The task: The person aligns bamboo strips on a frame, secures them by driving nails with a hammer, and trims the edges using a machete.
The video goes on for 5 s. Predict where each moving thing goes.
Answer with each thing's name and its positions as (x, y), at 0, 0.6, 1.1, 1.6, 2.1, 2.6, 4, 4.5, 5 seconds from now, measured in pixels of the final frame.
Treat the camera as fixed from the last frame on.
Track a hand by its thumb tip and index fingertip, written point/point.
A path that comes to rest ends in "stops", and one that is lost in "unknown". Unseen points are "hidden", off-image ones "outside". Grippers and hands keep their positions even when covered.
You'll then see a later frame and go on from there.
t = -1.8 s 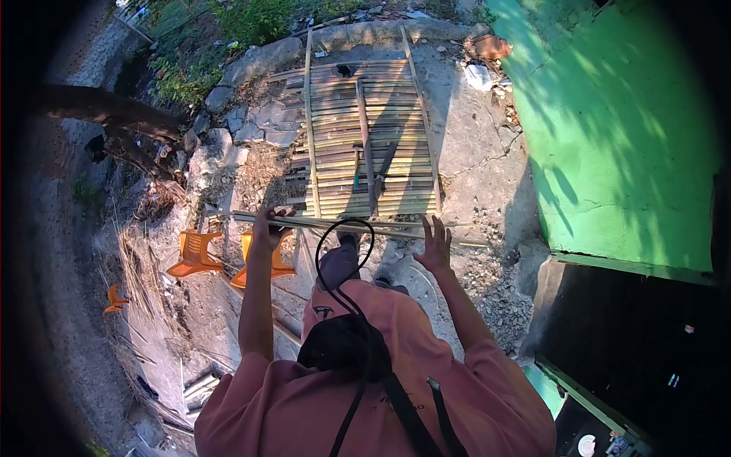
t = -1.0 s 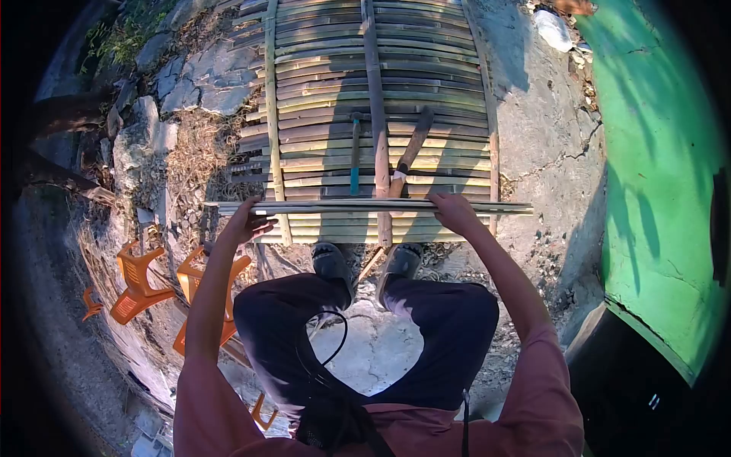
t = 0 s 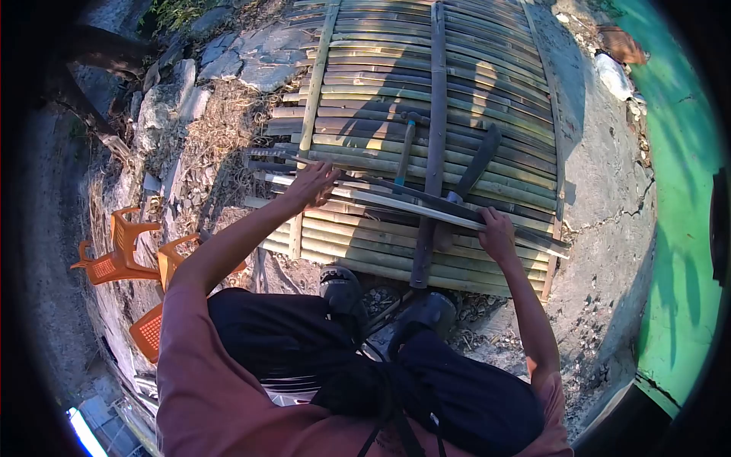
bundle of bamboo strips: (405, 200) (413, 221) (420, 220) (415, 216) stops
thin bamboo strip: hidden (402, 230) (413, 238) (416, 249) (409, 253) (376, 245) (388, 249) stops
left hand: (325, 199)/(336, 167) (323, 217)/(331, 204) (328, 223)/(335, 216) (315, 219)/(318, 218) (318, 224)/(319, 223) (252, 206)/(248, 195) (264, 218)/(255, 212) stops
right hand: (483, 229)/(480, 211) (472, 248)/(478, 220) (479, 246)/(491, 224) (517, 262)/(525, 257) (515, 271)/(524, 264) stops

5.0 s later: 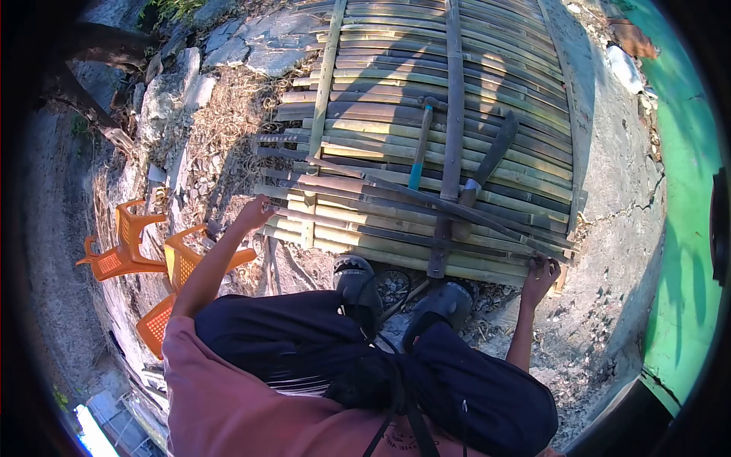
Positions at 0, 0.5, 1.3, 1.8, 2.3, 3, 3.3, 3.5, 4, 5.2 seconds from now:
bundle of bamboo strips: (429, 201) (429, 201) (429, 201) (429, 201) (429, 201) (429, 201) (429, 201) (429, 201) (437, 208) (411, 142)
left hand: (276, 207)/(268, 198) (275, 206)/(268, 200) (277, 209)/(267, 202) (276, 209)/(266, 200) (281, 147)/(281, 134) (326, 145)/(324, 136) (325, 146)/(323, 135) (326, 145)/(323, 136) (357, 180)/(352, 164) (314, 175)/(316, 175)
right hand: (532, 259)/(540, 252) (533, 258)/(541, 252) (532, 259)/(541, 252) (533, 258)/(541, 252) (532, 257)/(541, 252) (533, 258)/(542, 253) (532, 257)/(541, 252) (532, 257)/(541, 252) (533, 259)/(541, 253) (450, 193)/(479, 163)

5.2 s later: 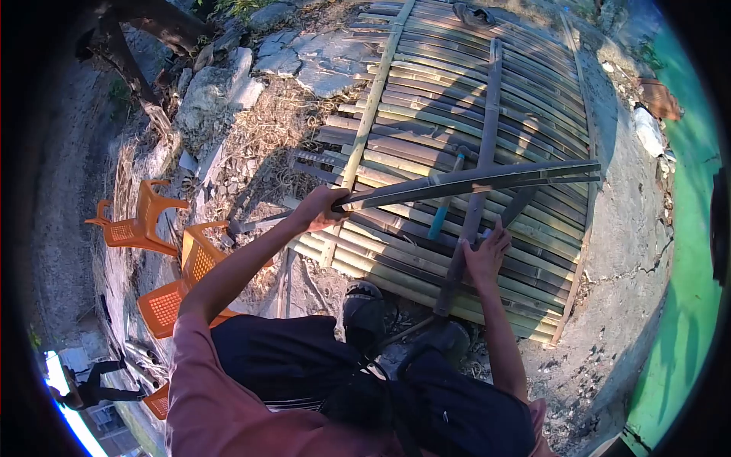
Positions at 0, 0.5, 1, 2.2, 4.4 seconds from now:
bundle of bamboo strips: (440, 186) (430, 150) (465, 213) (454, 269) (454, 215)
machete: (505, 219) (518, 230) (578, 284) (579, 305) (579, 305)
left hand: (348, 201)/(349, 201) (343, 202)/(343, 190) (363, 214)/(362, 207) (363, 243)/(372, 229) (359, 177)/(366, 167)
right hand: (468, 239)/(499, 215) (498, 252)/(534, 232) (561, 307)/(586, 300) (548, 309)/(559, 290) (557, 277)/(561, 261)

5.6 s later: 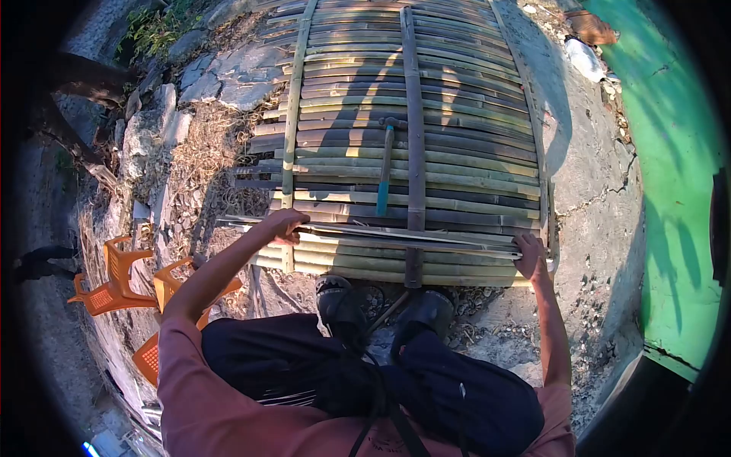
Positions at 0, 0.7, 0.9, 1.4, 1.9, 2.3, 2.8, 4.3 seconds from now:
bundle of bamboo strips: (388, 238) (380, 263) (388, 268) stops
hammer with teal grip: (386, 166) (386, 166) (386, 166) (386, 158) (359, 121) stops
thin bamboo strip: hidden hidden hidden (384, 243) (385, 220) (373, 188) (320, 96) (315, 184)
left hand: (296, 238)/(303, 221) (323, 228)/(313, 220) (368, 203)/(351, 190) (394, 173)/(383, 171) (365, 133)/(356, 131) (355, 160)/(349, 142) (262, 64)/(287, 68) (229, 188)/(219, 190)
right hand: (517, 254)/(514, 237) (496, 284)/(501, 261) (490, 272)/(496, 260) (493, 257)/(499, 253) (484, 231)/(493, 226) (477, 209)/(483, 207) (430, 181)/(432, 174) (500, 231)/(500, 222)

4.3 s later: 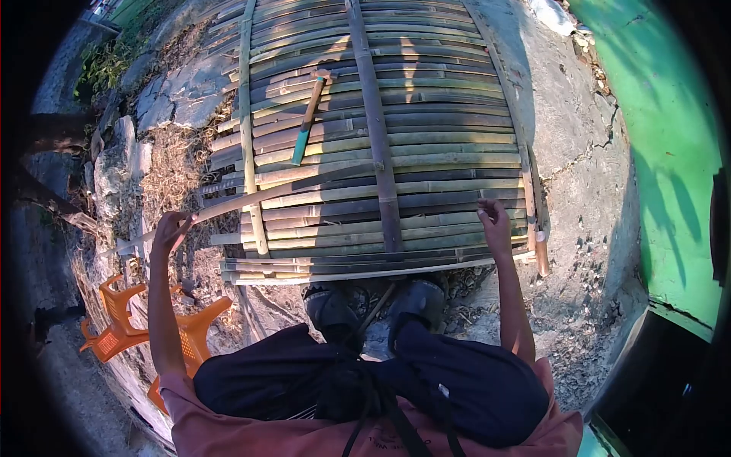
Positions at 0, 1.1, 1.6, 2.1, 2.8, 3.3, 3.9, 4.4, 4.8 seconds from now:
thin bamboo strip: (280, 190) (329, 191) (336, 193) (344, 194) (343, 182) (339, 185) (359, 184) (363, 181) (366, 181)
left hand: (194, 214)/(187, 216) (232, 200)/(217, 193) (208, 207)/(205, 189) (201, 207)/(209, 194) (210, 205)/(214, 196) (222, 208)/(229, 193) (231, 200)/(232, 198) (241, 195)/(246, 192) (232, 204)/(238, 182)
right hand: (481, 208)/(480, 199) (474, 213)/(473, 205) (475, 212)/(474, 204) (474, 211)/(474, 203) (436, 176)/(431, 165) (442, 175)/(444, 165) (465, 178)/(466, 167) (476, 175)/(476, 164) (484, 176)/(481, 165)

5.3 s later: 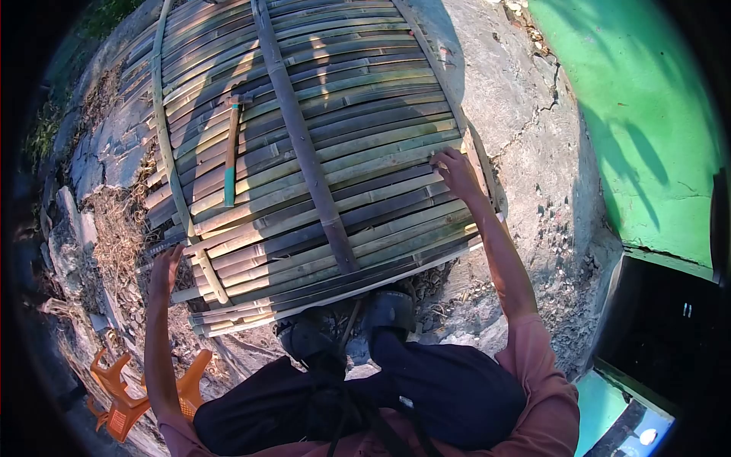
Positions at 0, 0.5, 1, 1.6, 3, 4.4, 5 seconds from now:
thin bamboo strip: hidden hidden hidden hidden hidden (326, 282) (307, 264)
left hand: (180, 250)/(178, 247) (175, 252)/(174, 245) (186, 247)/(191, 245) (182, 242)/(189, 243) (197, 234)/(194, 219) (262, 299)/(254, 282) (234, 286)/(231, 277)
right hand: (438, 167)/(435, 159) (449, 166)/(439, 158) (466, 161)/(458, 146) (455, 158)/(454, 148) (444, 156)/(445, 149) (411, 256)/(410, 248) (405, 238)/(400, 226)

